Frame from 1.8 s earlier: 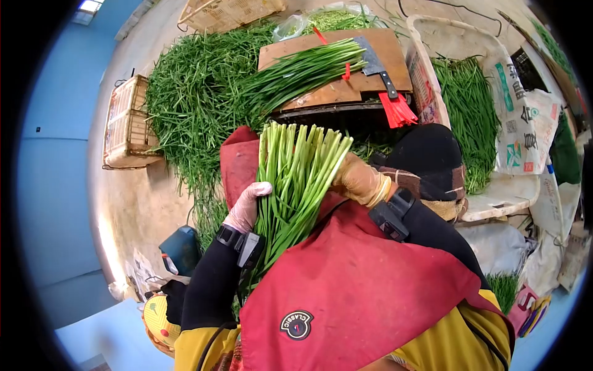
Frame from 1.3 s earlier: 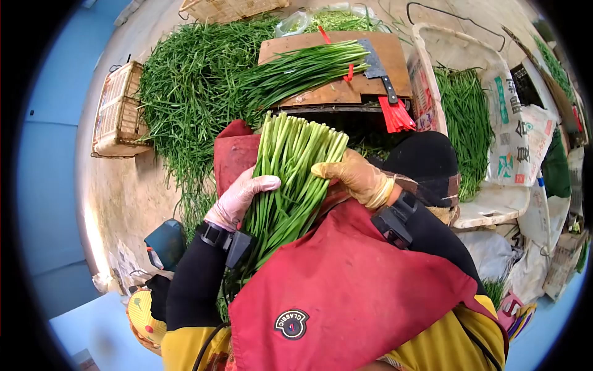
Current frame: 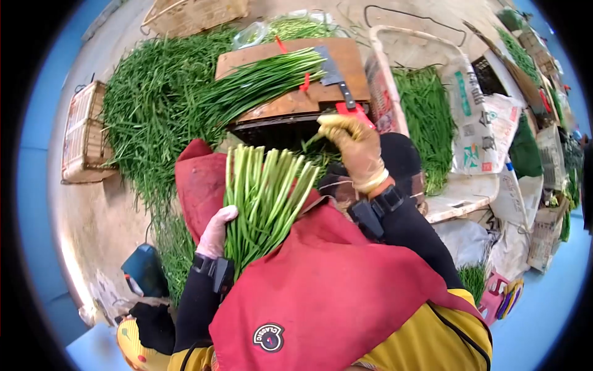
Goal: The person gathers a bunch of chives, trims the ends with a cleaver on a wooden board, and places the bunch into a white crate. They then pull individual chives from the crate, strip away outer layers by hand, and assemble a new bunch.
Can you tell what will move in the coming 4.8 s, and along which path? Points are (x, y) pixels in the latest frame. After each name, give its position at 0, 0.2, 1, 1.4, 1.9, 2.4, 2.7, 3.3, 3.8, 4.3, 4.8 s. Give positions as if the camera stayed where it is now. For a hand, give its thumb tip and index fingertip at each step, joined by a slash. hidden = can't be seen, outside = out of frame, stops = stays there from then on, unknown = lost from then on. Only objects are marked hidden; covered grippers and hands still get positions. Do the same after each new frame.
right hand: (328, 128)/(324, 119) (356, 121)/(347, 106) (274, 196)/(277, 194) (332, 127)/(328, 128) (318, 130)/(320, 132) (273, 202)/(272, 189) (313, 125)/(316, 126) (294, 160)/(281, 146) (261, 184)/(265, 175) (345, 134)/(341, 125) (261, 176)/(256, 173)

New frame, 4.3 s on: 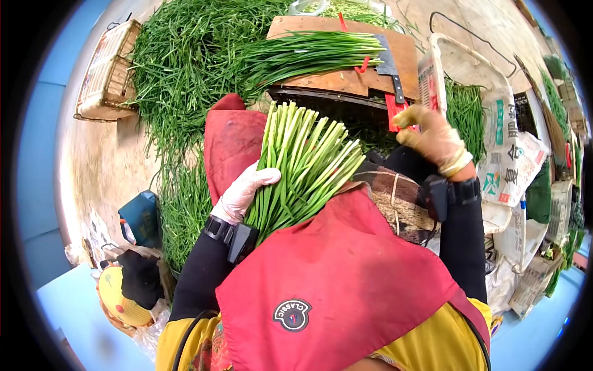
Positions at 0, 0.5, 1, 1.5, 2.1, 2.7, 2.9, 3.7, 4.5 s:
bunch of cleaned chives: (296, 172) (293, 171) (296, 168) (290, 172) (296, 172) (287, 172) (286, 169) (299, 181) (452, 162)
left hand: (277, 170)/(287, 152) (281, 170)/(290, 154) (276, 169)/(288, 152) (279, 169)/(292, 154) (276, 168)/(292, 152) (265, 170)/(280, 155) (261, 171)/(277, 156) (296, 175)/(313, 171) (216, 134)/(219, 82)
right hand: (404, 126)/(402, 116) (318, 142)/(312, 138) (399, 135)/(388, 116) (309, 167)/(302, 164) (400, 144)/(393, 131) (461, 92)/(455, 90) (383, 176)/(387, 156) (308, 132)/(286, 113) (562, 132)/(553, 98)

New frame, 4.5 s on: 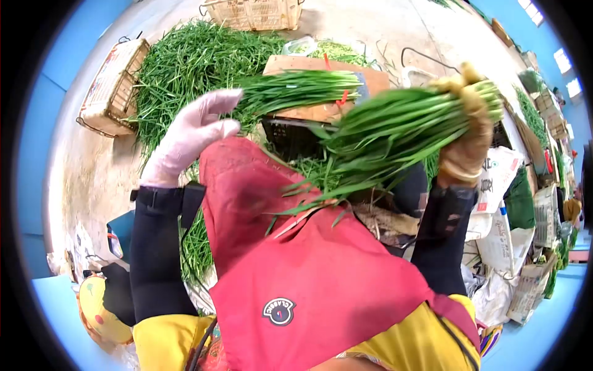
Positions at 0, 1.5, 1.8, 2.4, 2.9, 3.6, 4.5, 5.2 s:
bunch of cleaned chives: (398, 132) (349, 81) (282, 35) (274, 6) (318, 72) (318, 75) (333, 84) (334, 84)
left hand: (235, 124)/(240, 91) (370, 141)/(326, 36) (301, 71)/(281, 60) (277, 23)/outside (334, 93)/(343, 57) (327, 95)/(333, 60) (328, 100)/(337, 64) (328, 101)/(336, 67)
right hand: (472, 87)/(462, 70) (363, 26)/(370, 19) (240, 31)/outside (402, 75)/(395, 72) (389, 78)/(384, 78) (357, 69)/(356, 69) (436, 129)/(437, 130) (415, 104)/(414, 105)

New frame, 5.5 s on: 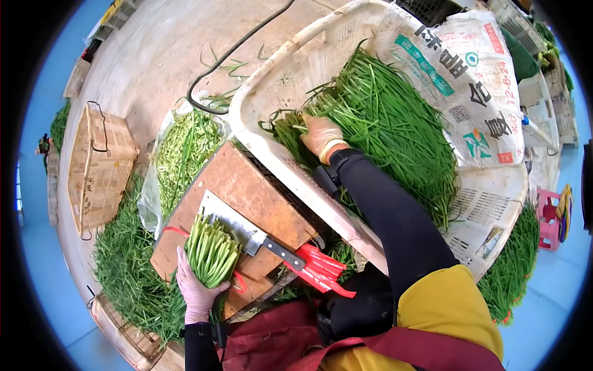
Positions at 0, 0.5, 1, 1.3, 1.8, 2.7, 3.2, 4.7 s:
bunch of cleaned chives: (206, 265) (206, 265) (206, 264) (207, 264) (206, 263) (205, 266) (205, 267) (197, 320)
bunch of long leafy chives: hidden (343, 157) (336, 156) (334, 157) (342, 156) (340, 173) (381, 181) outside
left hand: (228, 285)/(180, 248) (229, 284)/(182, 248) (226, 284)/(182, 248) (226, 284)/(183, 248) (225, 285)/(182, 247) (227, 285)/(180, 247) (225, 285)/(177, 248) outside
right hand: (305, 131)/(308, 119) (318, 120)/(341, 90) (311, 128)/(318, 112) (306, 131)/(313, 110) (317, 126)/(320, 112) (314, 151)/(317, 128) (363, 156)/(344, 120) unknown

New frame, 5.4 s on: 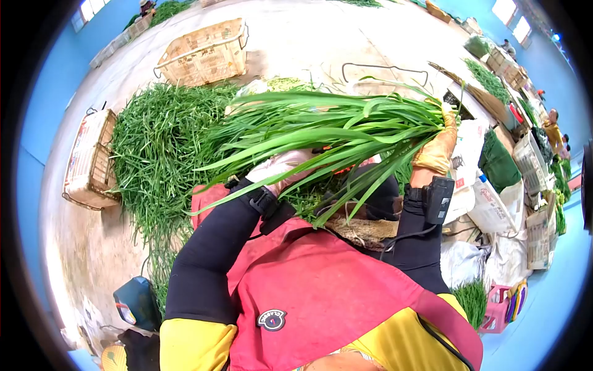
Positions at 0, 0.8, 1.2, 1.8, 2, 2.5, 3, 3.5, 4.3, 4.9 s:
bunch of long leafy chives: (345, 130) (318, 147) (322, 152) (400, 134) (390, 140) (377, 141) (359, 139) (309, 152) (385, 222) (347, 159)
single chive stalk: hidden hidden hidden (221, 138) (191, 142) (174, 172) hidden hidden hidden hidden
left hand: (331, 155)/(340, 142) (314, 176)/(325, 162) (275, 186)/(285, 171) (186, 174)/(193, 160) (169, 178)/(173, 160) (162, 201)/(164, 202) (125, 142)/(127, 137) (209, 81)/(234, 65) (268, 162)/(282, 160) (318, 171)/(338, 141)
right hand: (446, 102)/(438, 97) (415, 113)/(408, 108) (417, 118)/(411, 114) (473, 139)/(466, 132) (465, 137)/(460, 132) (456, 128)/(449, 123) (452, 123)/(447, 118) (395, 86)/(384, 76) (535, 188)/(527, 209) (403, 94)/(394, 82)

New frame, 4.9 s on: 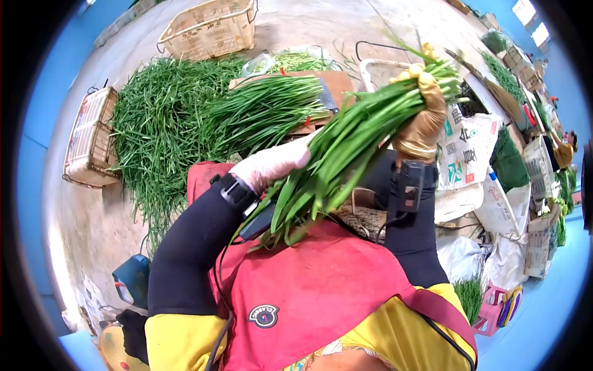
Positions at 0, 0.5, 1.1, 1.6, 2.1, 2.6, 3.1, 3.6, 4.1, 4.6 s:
bunch of long leafy chives: (357, 144) (332, 117) (224, 198) stops
left hand: (322, 159)/(347, 123) (277, 188)/(282, 169) (178, 216)/(178, 200) (192, 237)/(187, 224) (195, 234)/(193, 221) (196, 235)/(191, 222) (196, 233)/(193, 222) (198, 233)/(194, 220) (197, 235)/(195, 223) (198, 235)/(198, 225)
right hand: (426, 77)/(416, 63) (384, 96)/(388, 82) (303, 154)/(298, 145) (262, 194)/(264, 175) (268, 174)/(277, 154) (305, 154)/(306, 156) (272, 177)/(270, 174) (279, 184)/(280, 183) (277, 166)/(275, 167) (274, 162)/(271, 161)

